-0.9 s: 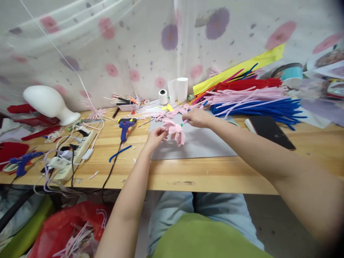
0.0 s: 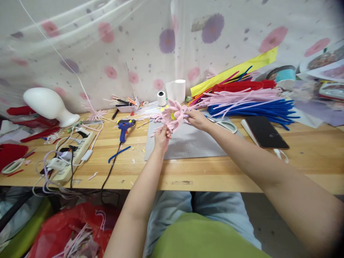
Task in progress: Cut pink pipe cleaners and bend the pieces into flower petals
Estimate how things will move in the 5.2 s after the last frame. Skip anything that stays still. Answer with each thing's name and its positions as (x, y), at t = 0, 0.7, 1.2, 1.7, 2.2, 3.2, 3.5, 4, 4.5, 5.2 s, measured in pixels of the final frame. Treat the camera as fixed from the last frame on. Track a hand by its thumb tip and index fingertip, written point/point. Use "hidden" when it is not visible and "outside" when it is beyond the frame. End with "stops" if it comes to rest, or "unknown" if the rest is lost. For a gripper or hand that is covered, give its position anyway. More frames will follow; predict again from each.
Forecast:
pink pipe-cleaner flower with stem: (174, 117) (175, 124) (175, 126) (167, 115) (170, 96) (129, 66) (133, 62) (139, 65) (135, 90) (124, 105)
white thread spool: (161, 99) (161, 99) (161, 99) (161, 99) (161, 99) (161, 99) (161, 99) (161, 99) (176, 101) (170, 106)
left hand: (167, 122)/(167, 131) (167, 136)/(167, 131) (171, 134)/(168, 131) (180, 133)/(176, 129) (184, 129)/(182, 130) (142, 72)/(140, 75) (143, 70)/(142, 71) (149, 73)/(147, 74) (147, 93)/(145, 97) (137, 105)/(135, 109)
right hand: (186, 118)/(183, 119) (188, 125)/(184, 126) (186, 127)/(183, 129) (174, 122)/(175, 125) (175, 119)/(173, 117) (188, 115)/(186, 117) (187, 116)/(185, 118) (187, 118)/(185, 118) (177, 108)/(171, 107) (169, 112)/(165, 101)

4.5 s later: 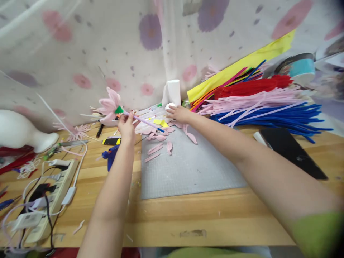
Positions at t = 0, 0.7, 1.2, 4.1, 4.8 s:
pink pipe-cleaner flower with stem: (116, 108) (102, 132) (117, 139) (121, 84) (121, 84)
white thread spool: (170, 110) (164, 125) (170, 147) (139, 109) (139, 110)
left hand: (132, 110)/(131, 114) (121, 129)/(120, 133) (138, 136)/(137, 137) (146, 118)/(137, 114) (161, 136)/(161, 137)
right hand: (173, 118)/(165, 117) (164, 132)/(158, 117) (168, 156)/(166, 139) (187, 138)/(185, 139) (202, 128)/(199, 126)

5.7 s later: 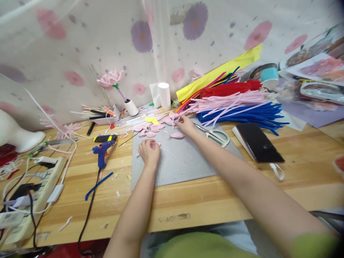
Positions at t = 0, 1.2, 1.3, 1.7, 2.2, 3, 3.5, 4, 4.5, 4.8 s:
pink pipe-cleaner petal: hidden (175, 135) (174, 134) (177, 138) (180, 141) (180, 139) (180, 137) hidden hidden hidden
left hand: (154, 143)/(155, 142) (170, 136)/(170, 138) (166, 136)/(166, 139) (152, 136)/(153, 141) (181, 146)/(178, 150) (179, 144)/(178, 148) (161, 145)/(163, 140) (172, 150)/(178, 148) (180, 145)/(179, 150) (181, 145)/(178, 149)
right hand: (175, 121)/(177, 120) (185, 126)/(185, 127) (186, 124)/(185, 127) (179, 135)/(182, 137) (175, 138)/(180, 142) (174, 135)/(179, 143) (184, 131)/(187, 131) (177, 141)/(178, 143) (177, 137)/(181, 140) (175, 139)/(179, 139)

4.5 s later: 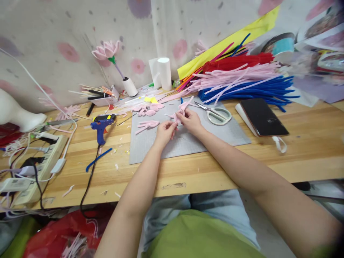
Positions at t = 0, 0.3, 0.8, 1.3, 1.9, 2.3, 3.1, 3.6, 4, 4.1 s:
pink pipe-cleaner petal: (177, 119) (176, 118) (174, 121) (175, 119) (179, 111) (180, 109) hidden hidden hidden hidden
pink pipe-cleaner petal: (153, 124) (153, 124) (153, 124) (153, 124) (153, 124) (150, 119) (168, 115) (176, 122) stops
left hand: (179, 121)/(177, 126) (179, 120)/(176, 125) (176, 119)/(174, 124) (176, 119)/(174, 124) (155, 126)/(152, 121) (147, 123)/(149, 121) (167, 118)/(170, 124) (179, 124)/(177, 128) stops
right hand: (176, 113)/(179, 117) (173, 115)/(178, 116) (168, 116)/(175, 122) (173, 112)/(178, 119) (184, 109)/(186, 109) (184, 112)/(185, 110) (178, 126)/(167, 113) (174, 119)/(179, 112) stops

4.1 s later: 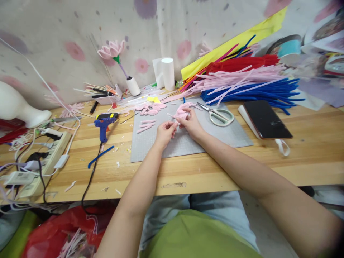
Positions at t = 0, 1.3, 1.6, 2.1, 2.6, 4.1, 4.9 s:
pink pipe-cleaner petal: hidden hidden (147, 112) (174, 124) (178, 121) (174, 120) (178, 120)
left hand: (180, 122)/(177, 126) (155, 115)/(154, 111) (154, 111)/(151, 112) (179, 124)/(173, 122) (180, 122)/(178, 127) (175, 121)/(172, 127) (180, 125)/(178, 128)
right hand: (175, 118)/(182, 110) (189, 115)/(193, 102) (189, 116)/(190, 106) (176, 118)/(180, 123) (175, 118)/(180, 122) (167, 118)/(173, 126) (176, 114)/(180, 121)

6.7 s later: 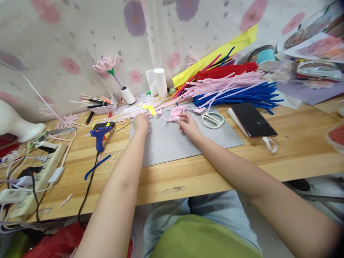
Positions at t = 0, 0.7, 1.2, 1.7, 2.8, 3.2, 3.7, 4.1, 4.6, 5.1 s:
pink pipe-cleaner petal: hidden (169, 125) (171, 126) (170, 125) (178, 115) (176, 115) hidden hidden hidden hidden
pink pipe-cleaner petal: hidden (159, 116) (159, 116) (159, 116) (159, 116) (156, 116) (169, 127) stops
left hand: (145, 115)/(145, 118) (169, 126)/(170, 132) (173, 129)/(171, 135) (171, 127)/(168, 135) (156, 116)/(156, 115) (155, 119)/(155, 118) (172, 129)/(168, 129) (174, 129)/(173, 132) (174, 128)/(173, 133) (171, 128)/(168, 133)
right hand: (178, 122)/(179, 117) (170, 123)/(174, 126) (165, 126)/(172, 130) (164, 127)/(169, 131) (180, 115)/(182, 118) (178, 123)/(180, 122) (168, 127)/(172, 128) (169, 125)/(174, 127) (167, 124)/(172, 127) (164, 128)/(168, 131)

